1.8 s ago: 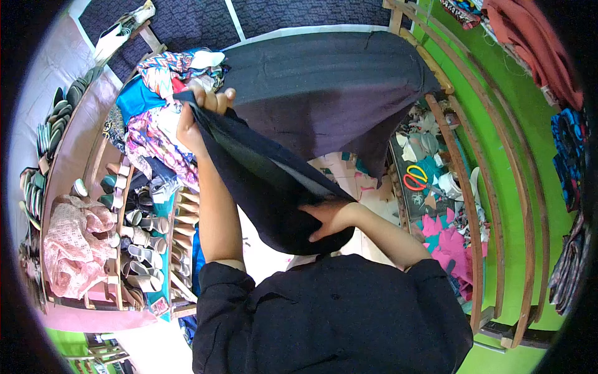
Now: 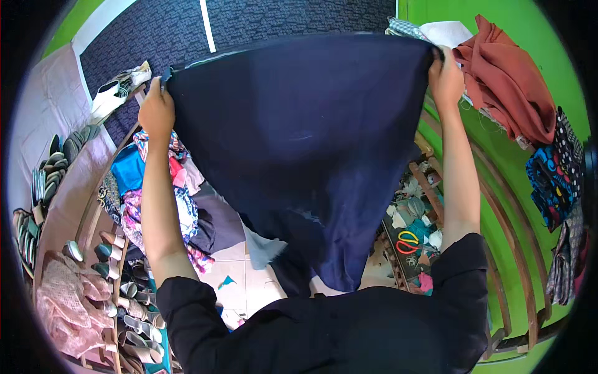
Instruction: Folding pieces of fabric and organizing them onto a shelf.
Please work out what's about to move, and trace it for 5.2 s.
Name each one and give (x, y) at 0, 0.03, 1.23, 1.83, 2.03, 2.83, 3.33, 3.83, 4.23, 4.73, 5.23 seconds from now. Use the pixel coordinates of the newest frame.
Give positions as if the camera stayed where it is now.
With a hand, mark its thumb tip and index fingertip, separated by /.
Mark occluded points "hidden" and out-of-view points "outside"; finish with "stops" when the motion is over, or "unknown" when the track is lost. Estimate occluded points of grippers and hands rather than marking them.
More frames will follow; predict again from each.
dark navy denim fabric: (304, 150) (303, 145) (275, 93) (285, 144) (283, 140) (292, 165) (286, 159) (290, 159) stops
left hand: (168, 88)/(166, 80) (166, 85)/(164, 76) (208, 75)/(209, 71) (247, 129)/(247, 127) (241, 148)/(241, 146) (242, 207)/(231, 205) (211, 198)/(203, 194) (240, 192)/(230, 188) (259, 174)/(254, 165) (276, 174)/(273, 171) (261, 200)/(240, 202)
right hand: (432, 54)/(435, 47) (433, 50)/(436, 43) (347, 48)/(357, 46) (318, 117)/(320, 102) (332, 130)/(334, 118) (344, 196)/(354, 179) (355, 176)/(372, 164) (360, 176)/(362, 174) (344, 171)/(345, 161) (350, 164)/(353, 160) (371, 157)/(371, 155)

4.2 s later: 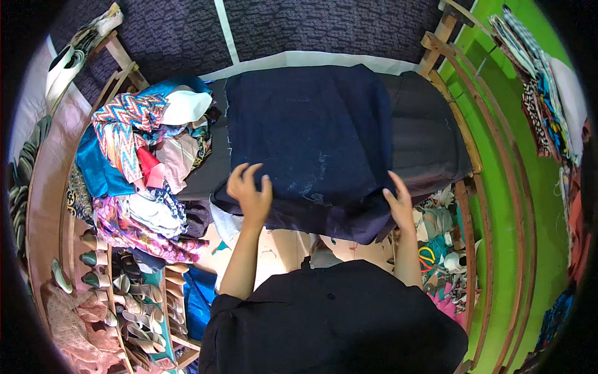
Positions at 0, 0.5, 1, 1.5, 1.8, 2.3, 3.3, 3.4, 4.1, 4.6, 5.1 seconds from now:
dark navy denim fabric: (310, 154) (311, 155) (315, 153) (316, 150) (316, 150) (312, 163) (320, 213) (320, 215) (312, 167) (305, 154) (314, 165)
left hand: (267, 180)/(260, 167) (294, 182)/(289, 177) (267, 198)/(238, 192) (248, 200)/(231, 189) (257, 200)/(246, 191) (243, 219)/(256, 217) (258, 276)/(251, 260) (260, 277)/(252, 263) (226, 137)/(217, 136) (236, 94)/(234, 91) (251, 109)/(247, 108)
right hand: (387, 189)/(391, 173) (399, 186)/(402, 176) (423, 175)/(422, 168) (418, 184)/(414, 178) (410, 183)/(410, 178) (416, 191)/(410, 189) (417, 246)/(410, 242) (418, 248)/(411, 244) (412, 202)/(410, 202) (383, 158)/(400, 149) (365, 114)/(369, 98)

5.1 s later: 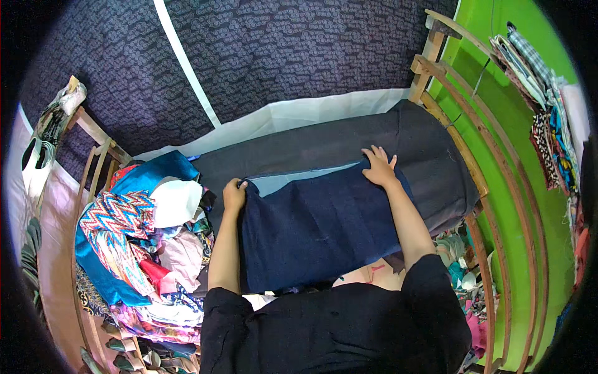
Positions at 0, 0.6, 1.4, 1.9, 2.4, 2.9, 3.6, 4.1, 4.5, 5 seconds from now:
dark navy denim fabric: (322, 229) (314, 220) (349, 225) (318, 147) (319, 196) (322, 204) (330, 242) (334, 244) (328, 232) (326, 228)
left hand: (245, 183)/(241, 182) (208, 178)/(209, 183) (179, 223)/(147, 247) (182, 58)/(164, 72) (231, 138)/(215, 140) (243, 274)/(216, 277) (219, 313)/(216, 311) (249, 292)/(236, 299) (294, 287)/(281, 284) (274, 291)/(274, 291)
right hand: (366, 169)/(367, 149) (406, 156)/(413, 156) (512, 151)/(515, 163) (458, 44)/(465, 51) (366, 163)/(376, 133) (417, 247)/(429, 232) (422, 244)/(419, 238) (429, 245)/(425, 239) (427, 246)/(423, 240) (424, 246)/(422, 241)

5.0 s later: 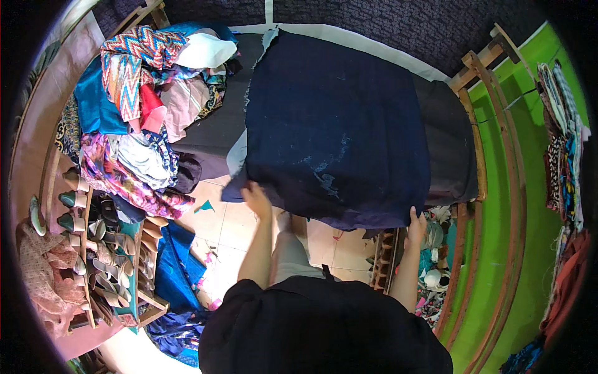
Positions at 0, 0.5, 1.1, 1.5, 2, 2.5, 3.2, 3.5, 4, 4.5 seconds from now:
dark navy denim fabric: (336, 133) (337, 131) (341, 166) (337, 186) (333, 203) (304, 244) (278, 320) (271, 328) (314, 271) (370, 154)
left hand: (252, 183)/(252, 185) (269, 174)/(257, 161) (260, 217)/(273, 213) (241, 245)/(244, 228) (243, 263)/(255, 268) (217, 289)/(231, 292) (213, 319)/(213, 311) (202, 299)/(208, 292) (164, 224)/(180, 219) outside
right hand: (415, 207)/(413, 204) (414, 207)/(412, 203) (425, 233)/(422, 222) (428, 245)/(420, 240) (402, 266)/(395, 263) (361, 325)/(360, 322) (352, 334)/(350, 334) (372, 328)/(370, 325) (458, 285)/(456, 280) (555, 201)/(554, 193)

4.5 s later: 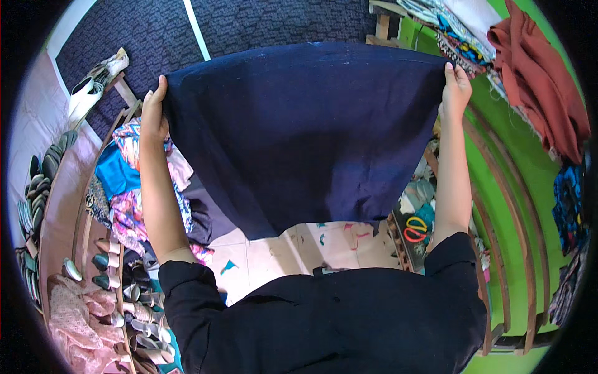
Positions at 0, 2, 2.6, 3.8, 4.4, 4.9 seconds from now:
dark navy denim fabric: (305, 136) (304, 158) (301, 155) (291, 99) (300, 147) (297, 148)
left hand: (166, 76)/(174, 81) (222, 218)/(223, 213) (223, 198)/(209, 202) (188, 80)/(194, 81) (218, 168)/(206, 169) (330, 172)/(331, 143)
right hand: (449, 65)/(446, 62) (395, 188)/(394, 185) (380, 178)/(393, 171) (377, 47)/(373, 51) (375, 159)/(384, 160) (361, 178)/(350, 173)

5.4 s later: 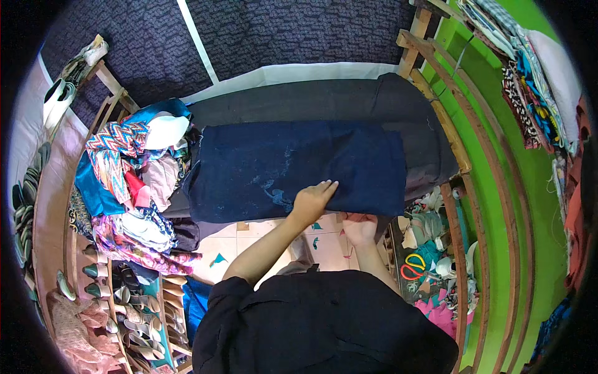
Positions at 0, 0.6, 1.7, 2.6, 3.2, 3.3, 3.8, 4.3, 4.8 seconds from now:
dark navy denim fabric: (297, 168) (305, 167) (341, 176) (300, 72) (310, 139) (306, 152) (309, 156) (310, 150) (311, 167)
left hand: (324, 196)/(335, 179) (340, 202)/(348, 173) (344, 120)/(344, 122) outside (235, 158)/(238, 162) (244, 185)/(248, 189) (237, 195)/(229, 159) (252, 167)/(254, 164) (257, 149)/(243, 141)
right hand: (373, 205)/(362, 194) (349, 162)/(343, 154) (375, 173)/(368, 160) (375, 5)/(363, 5) (365, 164)/(363, 149) (363, 200)/(358, 186) (383, 210)/(391, 178) (374, 169)/(372, 163) (364, 137)/(375, 142)

